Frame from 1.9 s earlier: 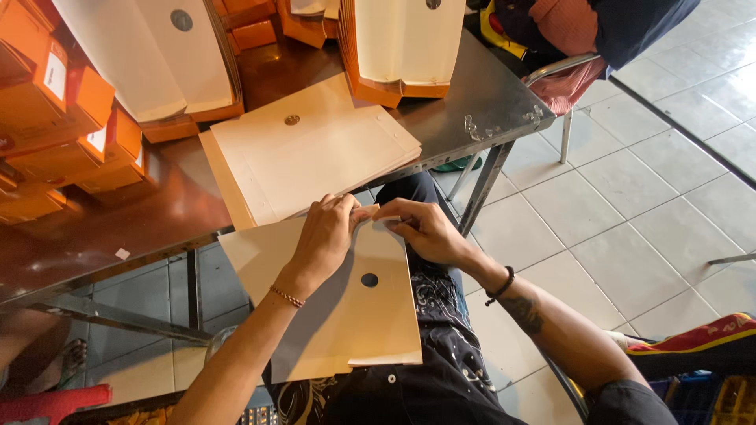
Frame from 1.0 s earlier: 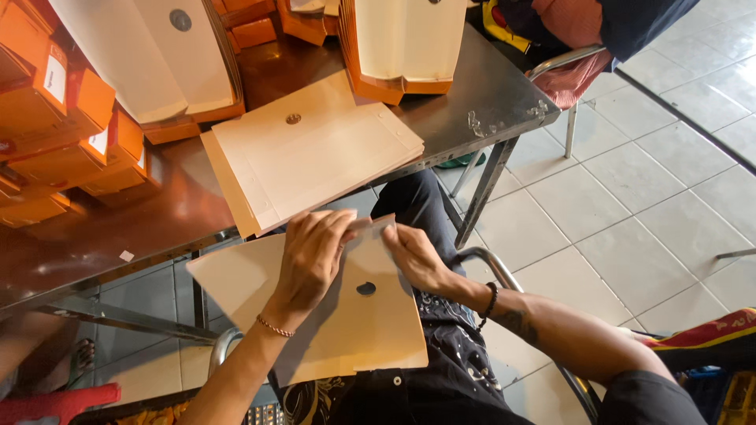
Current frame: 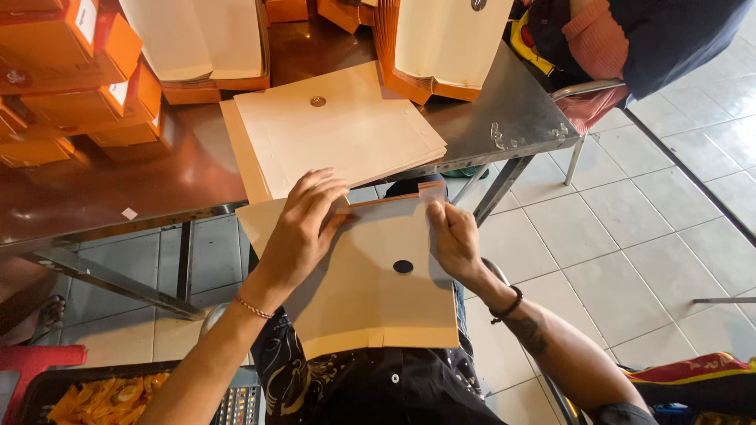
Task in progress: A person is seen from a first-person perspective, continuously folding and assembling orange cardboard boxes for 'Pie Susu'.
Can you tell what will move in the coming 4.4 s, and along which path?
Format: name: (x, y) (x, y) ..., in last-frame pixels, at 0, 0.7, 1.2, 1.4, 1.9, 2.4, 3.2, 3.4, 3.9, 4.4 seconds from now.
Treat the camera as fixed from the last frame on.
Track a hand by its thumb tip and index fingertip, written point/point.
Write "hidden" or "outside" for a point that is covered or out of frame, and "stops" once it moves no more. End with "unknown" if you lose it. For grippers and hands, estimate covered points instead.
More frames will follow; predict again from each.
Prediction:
thin stack of flat box blanks: (360, 272) (365, 263) (367, 262) (366, 265) (365, 264) (369, 271) (373, 289) (369, 280) (336, 248) (365, 191)
left hand: (357, 222)/(347, 196) (332, 205)/(319, 166) (323, 210)/(328, 217) (334, 218)/(337, 217) (302, 201)/(271, 151) (284, 205)/(281, 191) (318, 228)/(326, 202) (308, 233)/(339, 220) (272, 188)/(249, 163) (307, 226)/(312, 229)
right hand: (437, 210)/(439, 240) (439, 195)/(435, 230) (444, 190)/(443, 227) (442, 190)/(440, 227) (461, 175)/(446, 204) (459, 181)/(443, 202) (441, 185)/(426, 207) (438, 185)/(420, 208) (415, 248)/(412, 249) (451, 189)/(443, 203)

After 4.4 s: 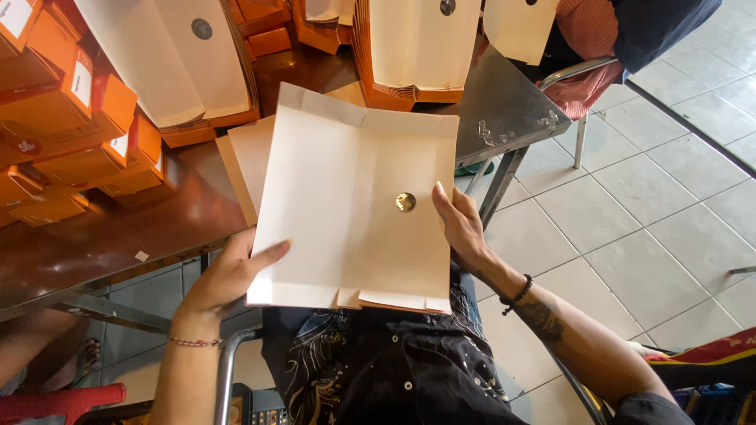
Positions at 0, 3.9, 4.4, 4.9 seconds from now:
thin stack of flat box blanks: (357, 203) (327, 171) stops

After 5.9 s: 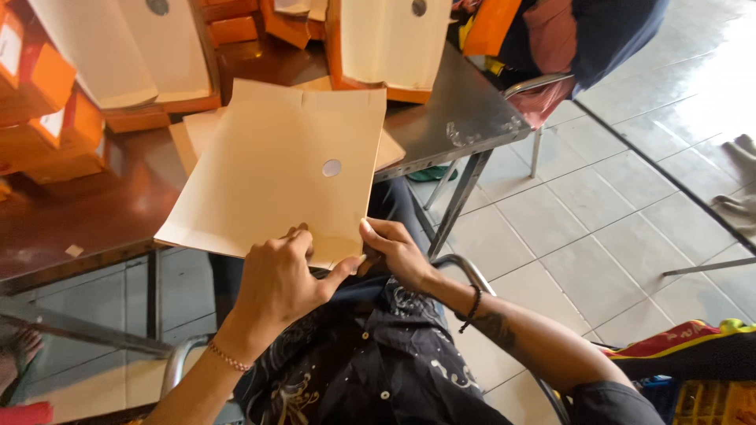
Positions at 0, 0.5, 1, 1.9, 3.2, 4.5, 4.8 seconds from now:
thin stack of flat box blanks: (283, 175) (285, 174) (288, 173) (284, 159) stops
orange Pie Susu box: hidden hidden hidden (37, 142) (316, 337) (312, 329) (307, 318)
left hand: (363, 270)/(311, 269) (353, 289)/(314, 276) (344, 280)/(321, 257) (18, 275)/(18, 287) (335, 300)/(332, 288) (343, 302)/(355, 282) (342, 308)/(347, 303)
right hand: (361, 227)/(352, 245) (341, 249)/(334, 261) (344, 256)/(336, 263) (356, 207)/(369, 241) (360, 285)/(364, 289) (347, 322)/(372, 289) (337, 329)/(330, 282)

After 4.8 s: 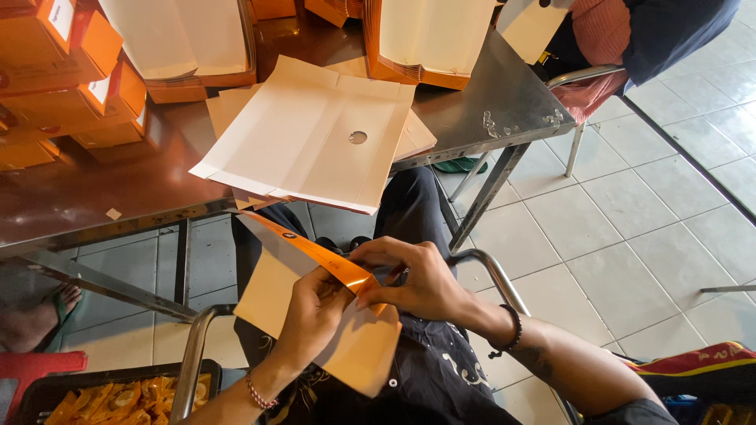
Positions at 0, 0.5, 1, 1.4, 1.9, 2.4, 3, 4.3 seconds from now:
orange Pie Susu box: (325, 295) (317, 314) (315, 301) (306, 281) (258, 305) (287, 286) (264, 273) (280, 268)
left hand: (360, 288)/(365, 284) (364, 289)/(374, 281) (377, 296)/(391, 265) (354, 280)/(351, 275) (361, 289)/(342, 310) (352, 284)/(334, 298) (355, 290)/(330, 258) (346, 287)/(343, 272)
right hand: (354, 309)/(351, 261) (362, 304)/(353, 264) (368, 271)/(368, 242) (357, 313)/(348, 243) (385, 285)/(355, 278) (362, 276)/(372, 272) (371, 276)/(363, 273) (359, 296)/(372, 284)

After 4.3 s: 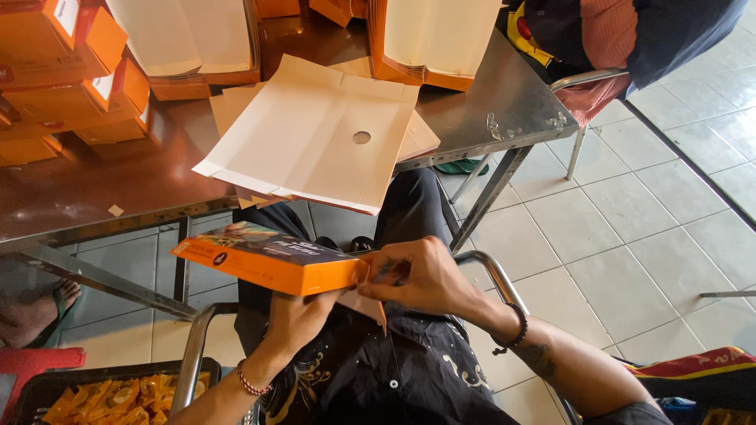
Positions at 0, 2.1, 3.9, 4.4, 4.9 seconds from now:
orange Pie Susu box: (283, 266) (282, 257) (238, 251) (236, 211) (229, 223)
left hand: (349, 285)/(346, 271) (363, 306)/(367, 310) (318, 283)/(322, 294) (352, 285)/(344, 283) (349, 281)/(335, 294)
right hand: (362, 295)/(375, 283) (364, 289)/(353, 235) (366, 282)/(375, 270) (374, 270)/(374, 257) (373, 261)/(365, 249)

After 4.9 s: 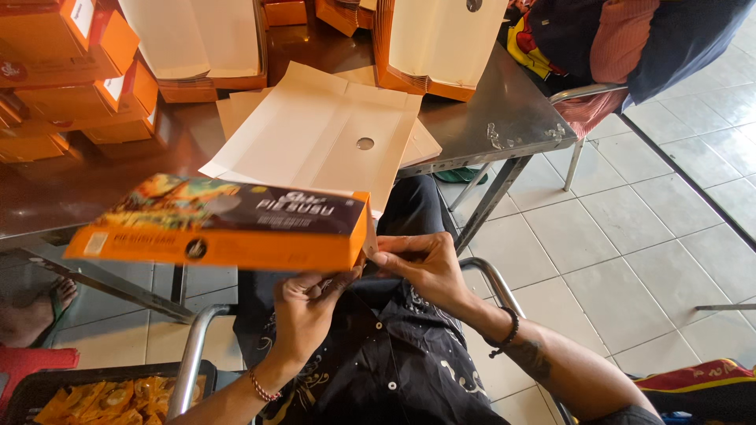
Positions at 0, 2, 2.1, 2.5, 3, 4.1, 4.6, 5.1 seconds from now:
orange Pie Susu box: (236, 224) (247, 279) (263, 280) (279, 258) (295, 288) (300, 323) (305, 310) (308, 318)
left hand: (352, 284)/(337, 297) (347, 304)/(342, 288) (371, 320)/(354, 298) (351, 287)/(341, 294) (269, 241)/(275, 272) (360, 288)/(338, 302) (350, 275)/(347, 259) (365, 286)/(364, 275)
right hand: (376, 265)/(368, 252) (369, 302)/(356, 270) (379, 277)/(368, 253) (376, 359)/(343, 264) (382, 258)/(375, 251) (362, 287)/(367, 292) (372, 271)/(372, 269) (369, 281)/(367, 283)

